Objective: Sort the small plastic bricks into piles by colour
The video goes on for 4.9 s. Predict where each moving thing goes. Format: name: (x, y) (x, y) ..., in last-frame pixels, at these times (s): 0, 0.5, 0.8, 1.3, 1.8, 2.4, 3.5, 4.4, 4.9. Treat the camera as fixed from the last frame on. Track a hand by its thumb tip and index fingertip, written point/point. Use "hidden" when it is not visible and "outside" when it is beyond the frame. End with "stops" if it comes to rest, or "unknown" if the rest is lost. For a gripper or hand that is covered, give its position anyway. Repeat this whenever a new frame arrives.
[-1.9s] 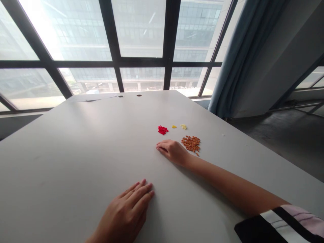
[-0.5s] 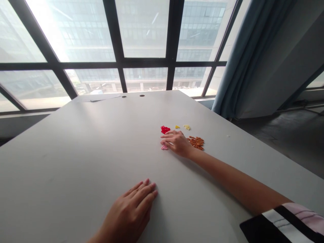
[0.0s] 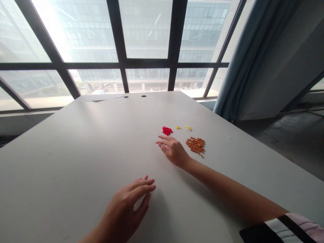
bunch of red bricks: (167, 130) (167, 130) (167, 130) (167, 130) (167, 130) (167, 130) (165, 131) (155, 138) (150, 138)
bunch of brown bricks: (196, 145) (196, 145) (196, 145) (196, 145) (196, 145) (196, 145) (196, 145) (174, 144) (157, 152)
pile of mixed-colour bricks: hidden hidden hidden hidden hidden hidden hidden (164, 141) (155, 148)
left hand: (147, 193)/(156, 187) (128, 154)/(127, 145) stops
right hand: (160, 144)/(156, 143) (138, 149)/(139, 141) (139, 149)/(141, 140) (139, 149)/(140, 140) (138, 149)/(141, 140) (139, 149)/(140, 140) (169, 129)/(167, 127) (178, 140)/(181, 134) (161, 127)/(158, 125)

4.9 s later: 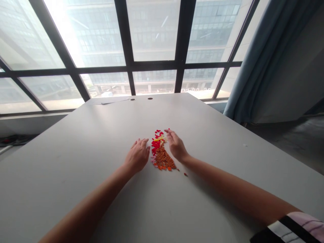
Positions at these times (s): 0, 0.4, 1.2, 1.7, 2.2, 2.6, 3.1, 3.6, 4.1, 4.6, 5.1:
pile of mixed-colour bricks: (161, 154) (161, 153) (161, 159) (147, 161) (146, 159) (144, 163) (138, 165) (138, 166) (137, 168) (129, 166) (129, 166)
left hand: (148, 147)/(148, 140) (147, 144)/(146, 134) (156, 162)/(152, 147) (152, 179)/(146, 152) (159, 178)/(148, 149) (150, 174)/(136, 149) (138, 151)/(144, 147) (143, 181)/(132, 153) (138, 179)/(137, 154) (130, 203)/(136, 170) (128, 221)/(127, 225)
right hand: (168, 132)/(164, 129) (156, 127)/(154, 128) (169, 152)/(169, 146) (159, 131)/(156, 129) (147, 139)/(144, 140) (162, 140)/(154, 141) (147, 142)/(145, 138) (138, 148)/(134, 149) (148, 177)/(141, 165) (151, 171)/(146, 174) (145, 170)/(142, 169)

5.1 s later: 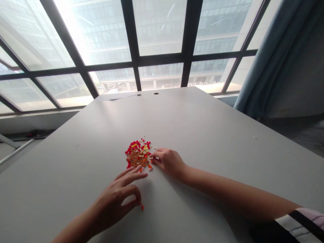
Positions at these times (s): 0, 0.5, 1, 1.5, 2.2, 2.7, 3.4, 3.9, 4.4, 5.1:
pile of mixed-colour bricks: (138, 155) (138, 155) (138, 155) (139, 157) (136, 153) (140, 156) (134, 156) (132, 156) stops
small orange brick: (142, 207) (142, 207) (142, 182) (141, 176) hidden hidden hidden hidden hidden hidden
left hand: (140, 199)/(139, 203) (144, 201)/(143, 200) (142, 181)/(143, 184) (141, 176)/(127, 149) (137, 161)/(133, 145) (143, 170)/(139, 149) (132, 167)/(128, 151) (132, 185)/(122, 158) (132, 179)/(121, 154) (121, 160)/(117, 145)
right hand: (153, 159)/(150, 158) (152, 155)/(149, 154) (158, 147)/(151, 142) (143, 141)/(141, 136) (137, 150)/(132, 144) (146, 148)/(140, 143) (148, 171)/(143, 157) (140, 146)/(136, 141) (144, 154)/(140, 146) (142, 155)/(141, 147)

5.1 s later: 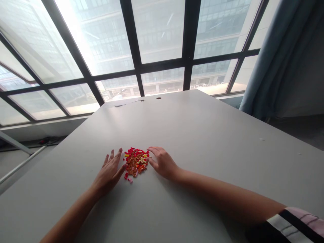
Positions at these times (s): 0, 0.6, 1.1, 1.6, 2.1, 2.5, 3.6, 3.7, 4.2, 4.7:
pile of mixed-colour bricks: (136, 161) (135, 161) (136, 162) (136, 162) (136, 162) (136, 162) (155, 163) (161, 165) (159, 165) (172, 168)
left hand: (126, 165)/(122, 150) (131, 167)/(122, 152) (168, 157)/(164, 146) (169, 156)/(164, 145) (169, 156)/(164, 145) (169, 156)/(163, 145) (161, 160)/(157, 147) (166, 158)/(162, 146) (156, 200)/(143, 167) (177, 177)/(166, 154)
right hand: (146, 159)/(144, 152) (150, 157)/(149, 146) (183, 149)/(181, 141) (183, 151)/(181, 143) (183, 151)/(181, 143) (183, 151)/(182, 142) (188, 145)/(181, 146) (187, 145)/(181, 147) (166, 147)/(160, 147) (174, 160)/(165, 158)

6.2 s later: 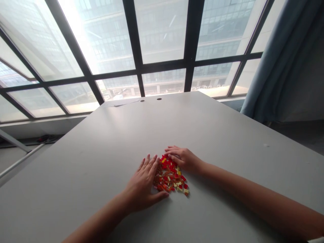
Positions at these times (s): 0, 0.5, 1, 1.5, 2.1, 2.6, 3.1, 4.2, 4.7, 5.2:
small red brick: hidden (163, 156) (156, 148) (154, 150) hidden hidden hidden hidden (141, 146) (141, 146)
small red brick: hidden hidden hidden (163, 156) (162, 155) (144, 147) (143, 147) hidden (143, 144) (143, 144)
small red brick: hidden hidden hidden hidden hidden hidden (171, 156) (170, 155) (169, 154) (145, 148)
left hand: (167, 195)/(161, 158) (156, 155)/(158, 154) (152, 149)/(152, 149) (153, 150)/(154, 150) (157, 152)/(159, 149) (144, 146)/(144, 147) (143, 146)/(144, 146) (155, 152)/(155, 151) (168, 155)/(171, 154) (143, 149)/(145, 149)
right hand: (169, 156)/(162, 155) (169, 153)/(167, 155) (155, 146)/(157, 147) (165, 155)/(164, 155) (170, 148)/(169, 148) (170, 149)/(169, 150) (174, 156)/(172, 157) (178, 159)/(177, 160) (179, 158)/(178, 159) (171, 158)/(168, 158)

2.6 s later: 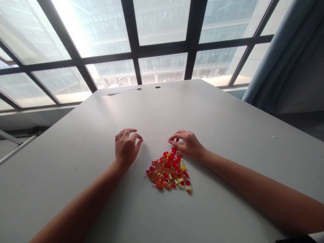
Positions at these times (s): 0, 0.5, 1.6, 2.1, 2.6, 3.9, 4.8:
small red brick: hidden (172, 150) (170, 148) (170, 147) (143, 141) (139, 138) hidden
small red brick: hidden hidden hidden hidden hidden (172, 151) (156, 143)
left hand: (141, 139)/(142, 139) (141, 139)/(141, 139) (154, 145)/(154, 144) (168, 148)/(172, 148) (140, 141)/(143, 142) (154, 162)/(158, 162) (136, 139)/(138, 140)
right hand: (171, 142)/(169, 142) (175, 149)/(173, 151) (180, 153)/(178, 154) (180, 152)/(179, 153) (172, 152)/(168, 151) (175, 150)/(171, 154) (159, 143)/(155, 146)

